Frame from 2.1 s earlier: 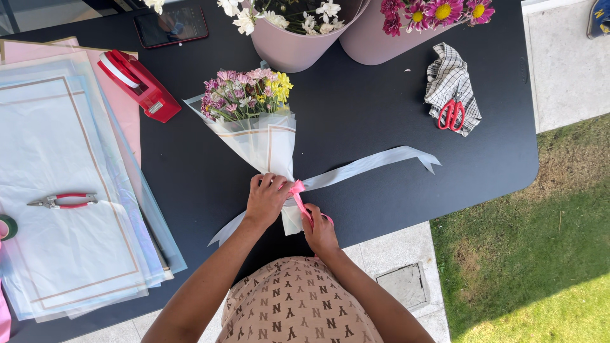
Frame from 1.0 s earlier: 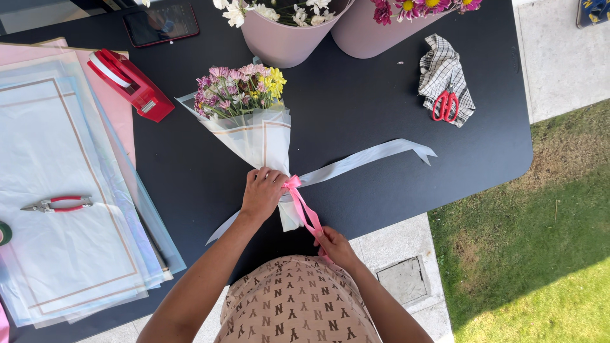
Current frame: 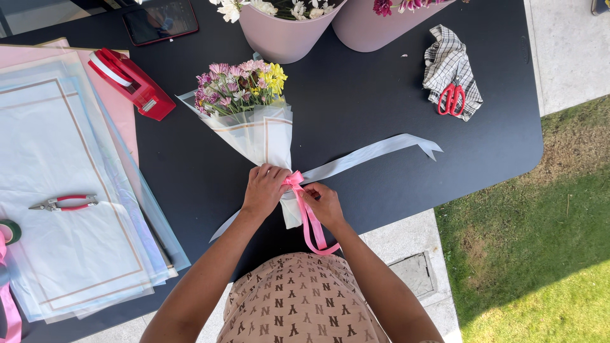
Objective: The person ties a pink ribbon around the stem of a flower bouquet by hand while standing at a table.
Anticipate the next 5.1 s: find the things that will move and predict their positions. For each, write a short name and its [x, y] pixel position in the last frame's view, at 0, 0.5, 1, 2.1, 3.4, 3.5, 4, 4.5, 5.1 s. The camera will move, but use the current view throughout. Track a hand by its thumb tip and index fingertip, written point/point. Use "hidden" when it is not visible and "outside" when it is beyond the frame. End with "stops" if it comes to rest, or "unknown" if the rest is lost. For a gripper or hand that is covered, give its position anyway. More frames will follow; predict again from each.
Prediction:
left hand: [288, 186]/[288, 176] [288, 187]/[287, 175] [288, 189]/[286, 176] [284, 188]/[281, 185] [294, 193]/[293, 187] [293, 192]/[292, 189] [290, 194]/[289, 192] [287, 195]/[286, 191] [278, 188]/[279, 183]
right hand: [299, 192]/[301, 192] [302, 197]/[304, 196] [297, 191]/[301, 184] [296, 186]/[297, 182] [305, 182]/[299, 184] [307, 182]/[301, 184] [306, 185]/[298, 187] [301, 185]/[295, 190] [298, 183]/[294, 190]

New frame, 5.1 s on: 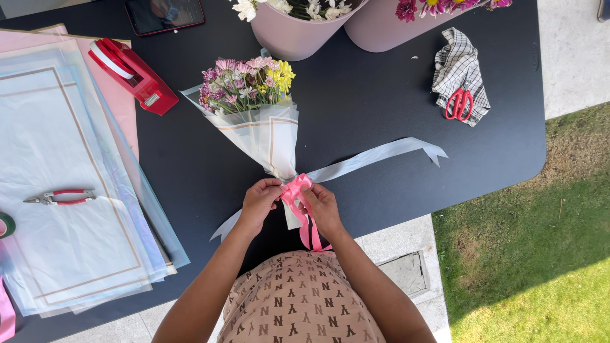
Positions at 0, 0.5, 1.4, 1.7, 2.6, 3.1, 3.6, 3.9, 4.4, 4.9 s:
left hand: [282, 189]/[282, 184] [286, 193]/[284, 184] [285, 195]/[288, 188] [284, 200]/[285, 191] [291, 205]/[287, 198] [291, 199]/[285, 197] [282, 193]/[280, 193] [286, 200]/[282, 194] [276, 201]/[276, 195] [281, 201]/[275, 193]
right hand: [302, 185]/[298, 191] [304, 185]/[299, 191] [303, 185]/[301, 184] [301, 185]/[299, 183] [305, 181]/[303, 179] [299, 189]/[299, 182] [301, 201]/[300, 184] [298, 203]/[294, 190] [306, 197]/[299, 188] [310, 194]/[302, 181]

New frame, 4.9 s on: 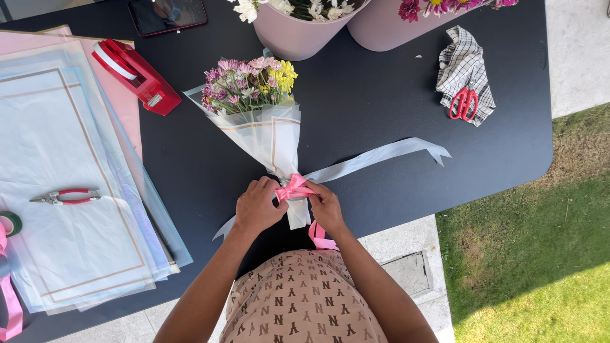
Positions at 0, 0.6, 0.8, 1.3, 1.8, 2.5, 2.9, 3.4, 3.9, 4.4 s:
pink satin ribbon: [295, 191] [295, 190] [296, 190] [298, 190] [296, 192] [295, 198] [294, 199] [294, 202] [297, 209] [299, 201]
left hand: [283, 202]/[277, 194] [282, 198]/[277, 195] [285, 197]/[282, 191] [289, 197]/[285, 195] [291, 197]/[289, 196] [287, 197]/[290, 197] [285, 200]/[290, 199] [287, 201]/[291, 200] [289, 207]/[290, 211] [290, 200]/[290, 206]
right hand: [312, 195]/[305, 182] [313, 196]/[305, 185] [311, 196]/[303, 185] [309, 197]/[304, 184] [306, 194]/[302, 186] [301, 196]/[298, 178] [296, 198]/[294, 187] [302, 194]/[300, 198] [303, 195]/[303, 202] [308, 188]/[299, 190]

